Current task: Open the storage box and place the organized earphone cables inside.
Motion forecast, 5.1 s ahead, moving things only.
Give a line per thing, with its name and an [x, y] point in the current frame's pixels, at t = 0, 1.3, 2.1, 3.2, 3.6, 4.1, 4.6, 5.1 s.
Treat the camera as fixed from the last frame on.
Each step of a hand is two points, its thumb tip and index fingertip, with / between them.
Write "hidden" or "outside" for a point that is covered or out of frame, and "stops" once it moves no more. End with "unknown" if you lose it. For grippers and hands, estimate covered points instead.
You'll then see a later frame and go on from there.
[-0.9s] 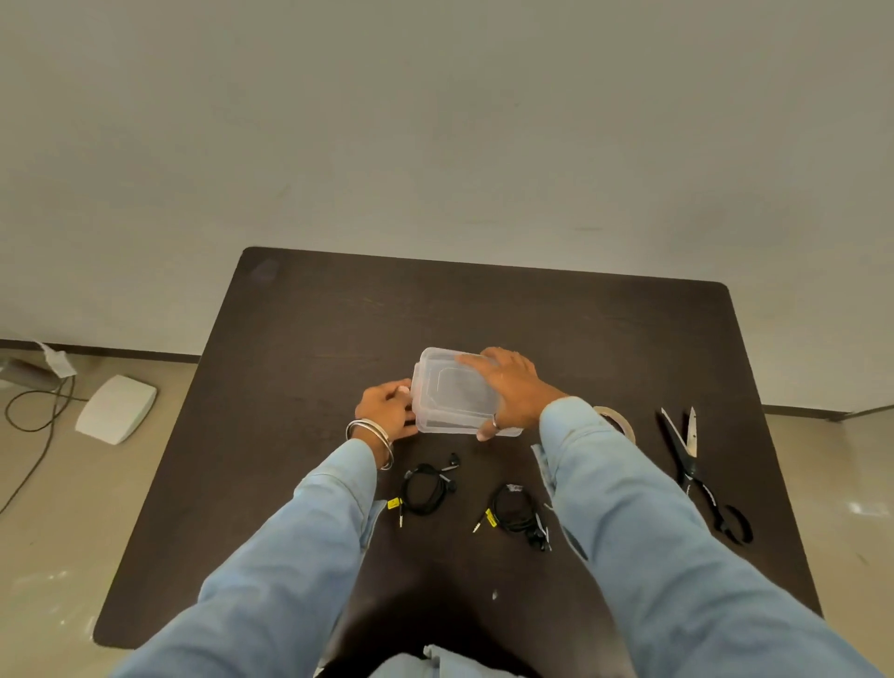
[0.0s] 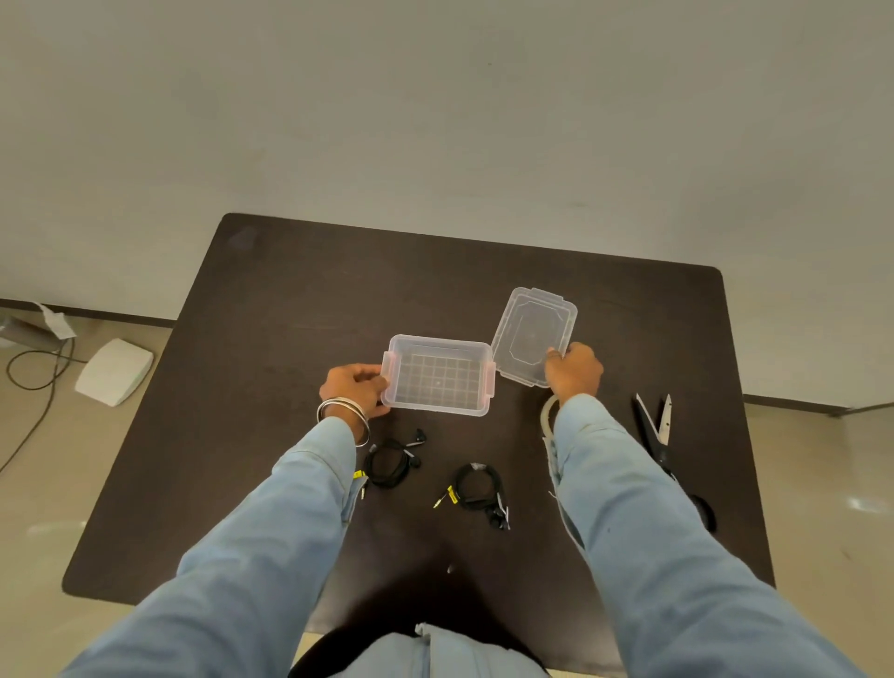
clear plastic box lid: [534, 337] [532, 336] [532, 336] [532, 336] [532, 336] [532, 336] [547, 325] [476, 313]
coiled black earphones: [390, 461] [376, 423] [418, 375] [417, 381] [415, 382] [418, 381] [421, 380] [425, 379]
coiled black earphones: [478, 489] [471, 450] [460, 373] [457, 381] [454, 380] [457, 379] [461, 379] [465, 378]
left hand: [384, 381]/[385, 373] [359, 413]/[363, 399] [399, 356]/[394, 360] [404, 392]/[401, 365] [404, 379]/[400, 354] [491, 311]/[495, 298] [535, 299]/[517, 294] [473, 288]/[459, 300]
right hand: [553, 351]/[560, 354] [463, 448]/[465, 429] [472, 368]/[471, 358] [465, 375]/[468, 365] [472, 384]/[478, 377] [581, 353]/[584, 343] [577, 329]/[587, 315] [495, 345]/[485, 324]

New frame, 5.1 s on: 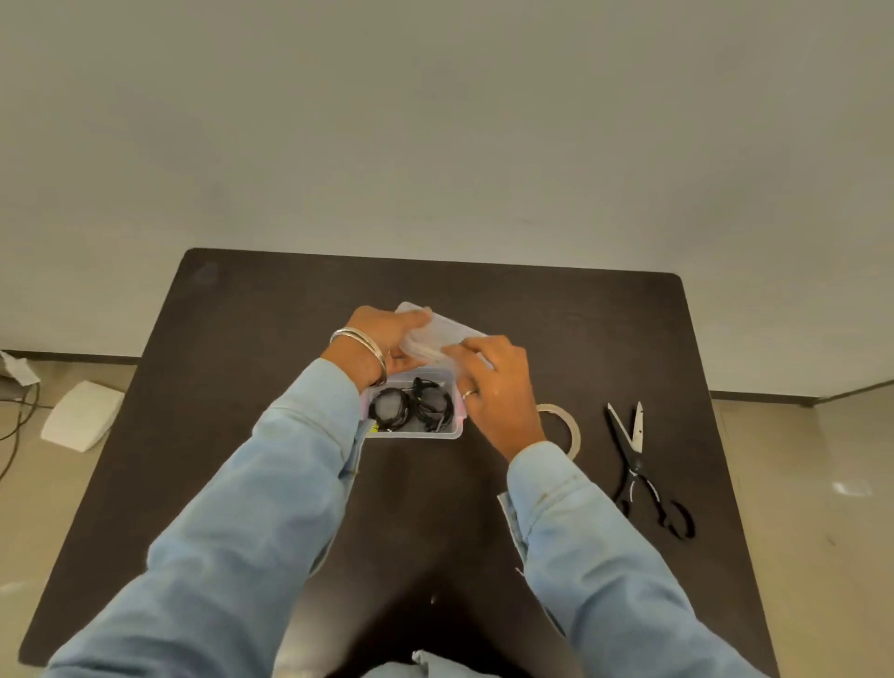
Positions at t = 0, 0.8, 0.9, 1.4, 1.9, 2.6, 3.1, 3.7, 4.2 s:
clear plastic box lid: [440, 337] [408, 396] [409, 398] [411, 397] [412, 396] [409, 397] [538, 335] [636, 296] [637, 299]
clear storage box with red latches: [412, 403] [412, 403] [412, 403] [412, 403] [409, 406] [408, 406] [537, 347] [635, 305] [634, 308]
left hand: [433, 313]/[422, 325] [361, 398]/[353, 368] [360, 398]/[353, 368] [361, 403]/[357, 375] [358, 396]/[351, 393] [354, 399]/[350, 391] [488, 340]/[498, 333] [606, 314]/[600, 291] [551, 424]/[533, 399]
right hand: [459, 368]/[448, 348] [443, 401]/[454, 390] [447, 405]/[456, 393] [454, 411]/[470, 400] [451, 406]/[455, 402] [451, 409]/[454, 397] [585, 357]/[599, 341] [681, 315]/[692, 304] [610, 426]/[653, 416]

